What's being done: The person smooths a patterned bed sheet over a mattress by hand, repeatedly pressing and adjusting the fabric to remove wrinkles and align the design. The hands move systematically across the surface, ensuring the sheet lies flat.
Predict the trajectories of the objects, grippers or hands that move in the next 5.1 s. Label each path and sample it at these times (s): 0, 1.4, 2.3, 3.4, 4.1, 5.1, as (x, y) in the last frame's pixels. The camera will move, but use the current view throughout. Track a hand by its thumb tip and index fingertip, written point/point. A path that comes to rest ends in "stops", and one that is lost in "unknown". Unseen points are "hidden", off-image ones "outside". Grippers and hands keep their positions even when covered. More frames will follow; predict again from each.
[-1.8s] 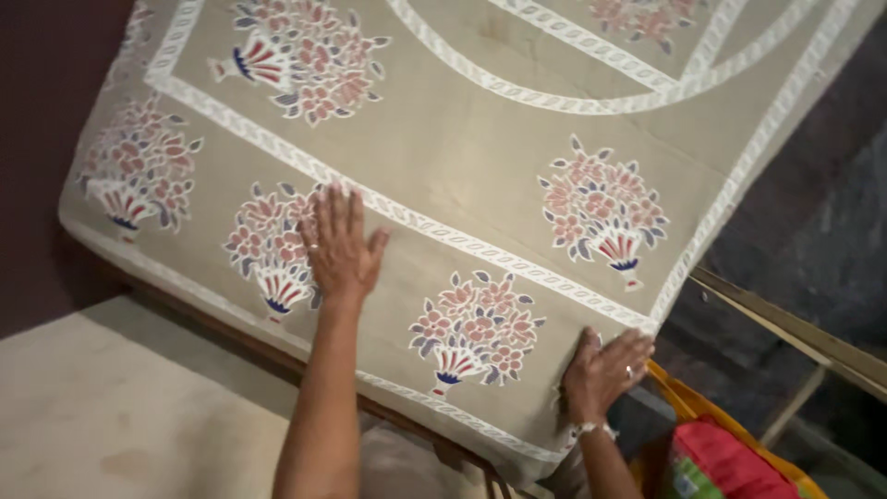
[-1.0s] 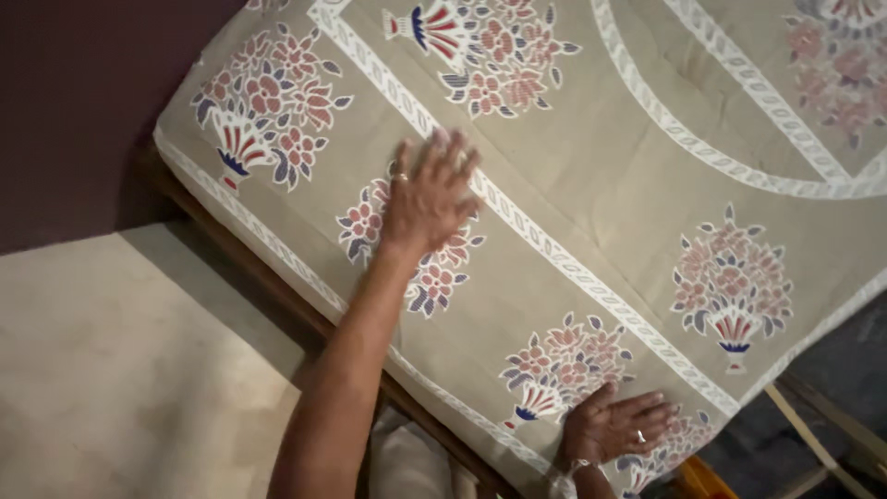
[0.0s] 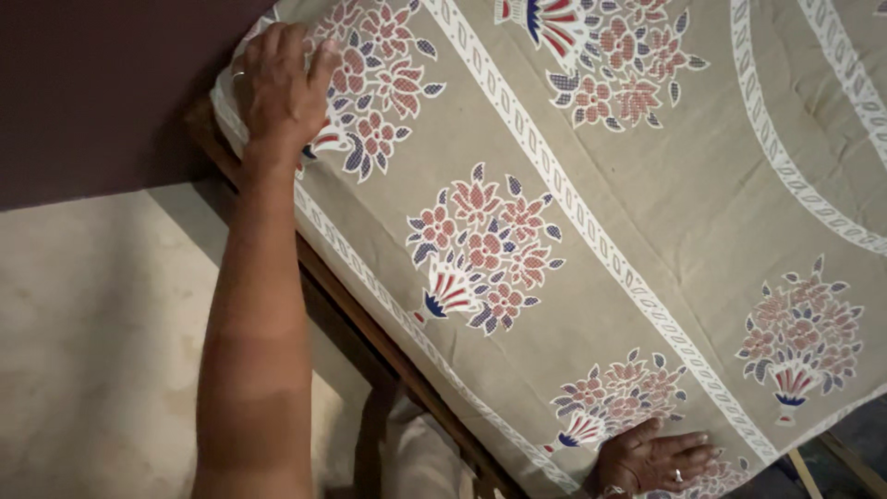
beige floral bed sheet: (679, 194) (692, 207) (672, 176) (676, 147) (809, 172) (823, 141)
left hand: (330, 44)/(304, 22) (362, 272)/(333, 273) (449, 397)/(450, 387) (484, 411)/(500, 403) (738, 236)/(730, 184) (692, 216)/(669, 174)
right hand: (656, 414)/(705, 432) (656, 419)/(702, 438) (658, 414)/(709, 431) (724, 488)/(684, 466) (746, 399)/(788, 400) outside

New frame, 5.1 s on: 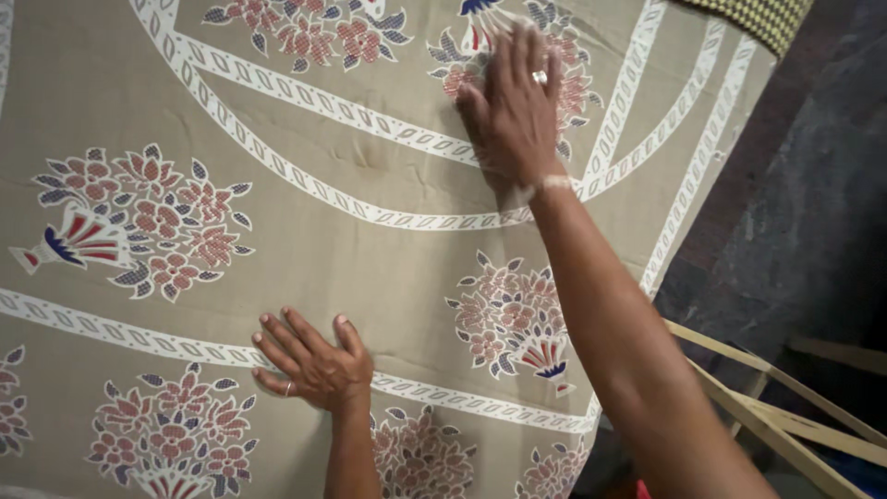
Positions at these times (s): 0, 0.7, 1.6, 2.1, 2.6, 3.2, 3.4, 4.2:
beige floral bed sheet: (353, 229) (355, 224) (344, 213) (355, 207) (356, 167) (359, 150) (358, 158) (369, 166)
left hand: (337, 318)/(284, 310) (334, 309)/(287, 301) (333, 308)/(283, 301) (333, 307)/(288, 298) (437, 246)/(420, 203) outside outside outside
right hand: (471, 84)/(512, 32) (559, 87)/(606, 45) (638, 106)/(692, 75) (488, 156)/(536, 129) (489, 153)/(533, 122) (484, 152)/(529, 122) (480, 153)/(524, 121) (484, 158)/(527, 128)

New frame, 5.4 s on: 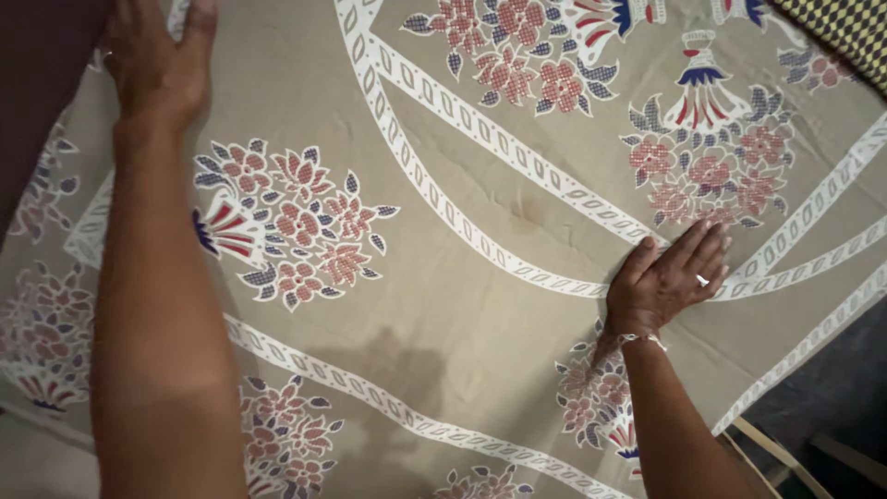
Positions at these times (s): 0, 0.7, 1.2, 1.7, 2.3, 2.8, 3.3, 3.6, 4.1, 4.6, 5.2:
left hand: (208, 1)/outside (158, 85)/(108, 58) (158, 58)/(103, 60) (165, 96)/(87, 75) (178, 122)/(83, 90) (271, 49)/outside (413, 112)/(332, 46) (478, 92)/(431, 38) (476, 96)/(430, 46) stops
right hand: (648, 238)/(706, 221) (648, 236)/(706, 221) (643, 237)/(701, 220) (644, 238)/(700, 220) (644, 234)/(700, 216) (640, 231)/(695, 213) (644, 229)/(700, 210) (645, 229)/(698, 208) (553, 157)/(600, 111) (802, 144)/(880, 140) (862, 152)/outside

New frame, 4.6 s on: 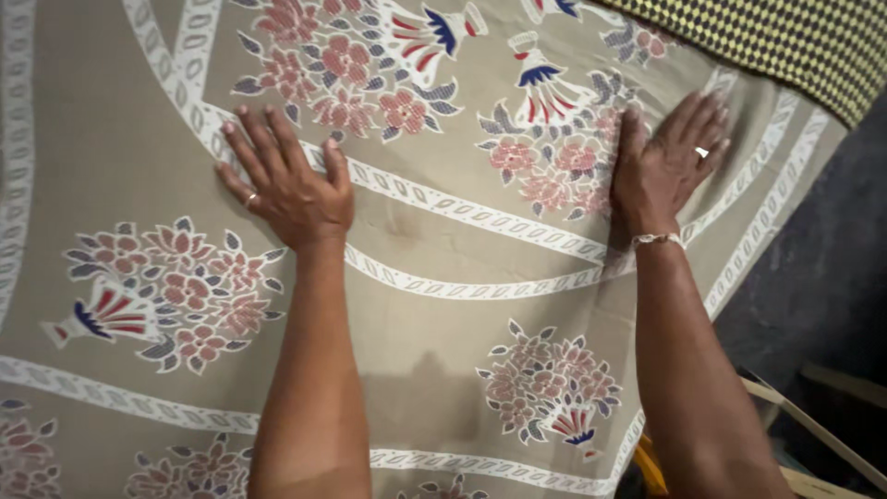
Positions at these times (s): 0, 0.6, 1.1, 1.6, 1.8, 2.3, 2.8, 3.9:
left hand: (325, 143)/(265, 106) (327, 145)/(266, 108) (325, 143)/(264, 107) (330, 136)/(268, 101) (331, 135)/(269, 100) (330, 144)/(275, 107) (321, 139)/(262, 106) (94, 91)/outside
right hand: (631, 110)/(703, 88) (690, 103)/(758, 74) (751, 170)/(794, 181) (763, 194)/(735, 197) (776, 197)/(740, 201) (654, 267)/(694, 259) (650, 253)/(707, 258) (445, 199)/(501, 171)

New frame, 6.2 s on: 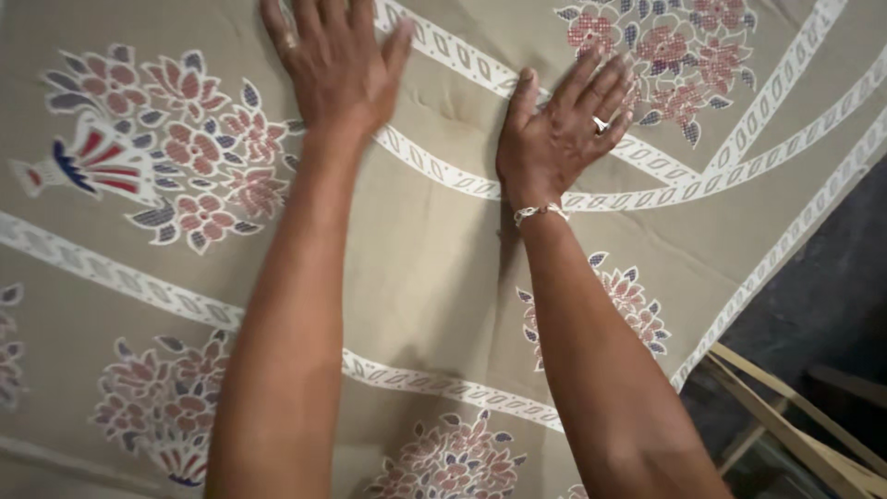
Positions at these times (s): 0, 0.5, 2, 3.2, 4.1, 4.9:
beige floral bed sheet: (457, 132) (462, 131) (467, 133) (475, 150) (434, 160) (428, 172)
left hand: (409, 39)/outside (436, 137)/outside (430, 147)/outside (421, 151)/outside (410, 116)/(333, 17) outside
right hand: (528, 75)/(602, 47) (684, 155)/(754, 154) (826, 73)/outside (560, 191)/(630, 151) (509, 165)/(575, 132) (502, 177)/(567, 148)

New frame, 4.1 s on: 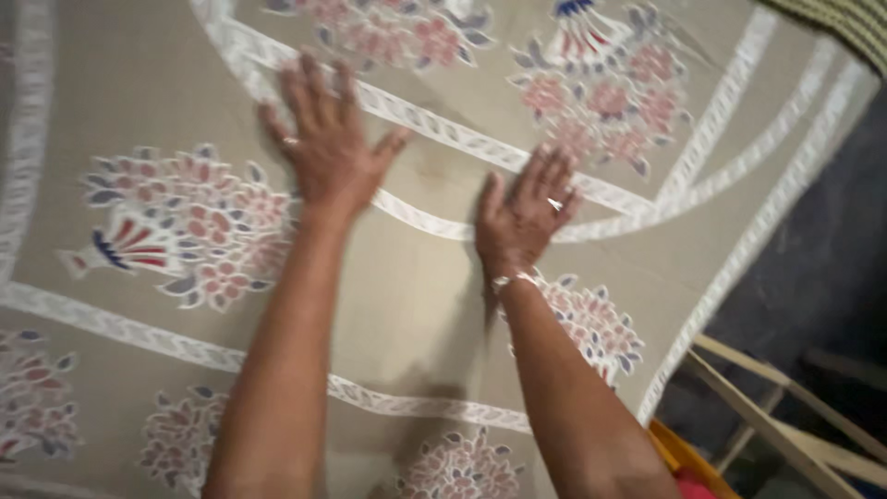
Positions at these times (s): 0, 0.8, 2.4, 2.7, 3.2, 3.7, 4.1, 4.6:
beige floral bed sheet: (430, 173) (425, 183) hidden (425, 176) (439, 178) (452, 181) (448, 172) (446, 176)
left hand: (409, 137)/(345, 63) (206, 30)/outside unknown

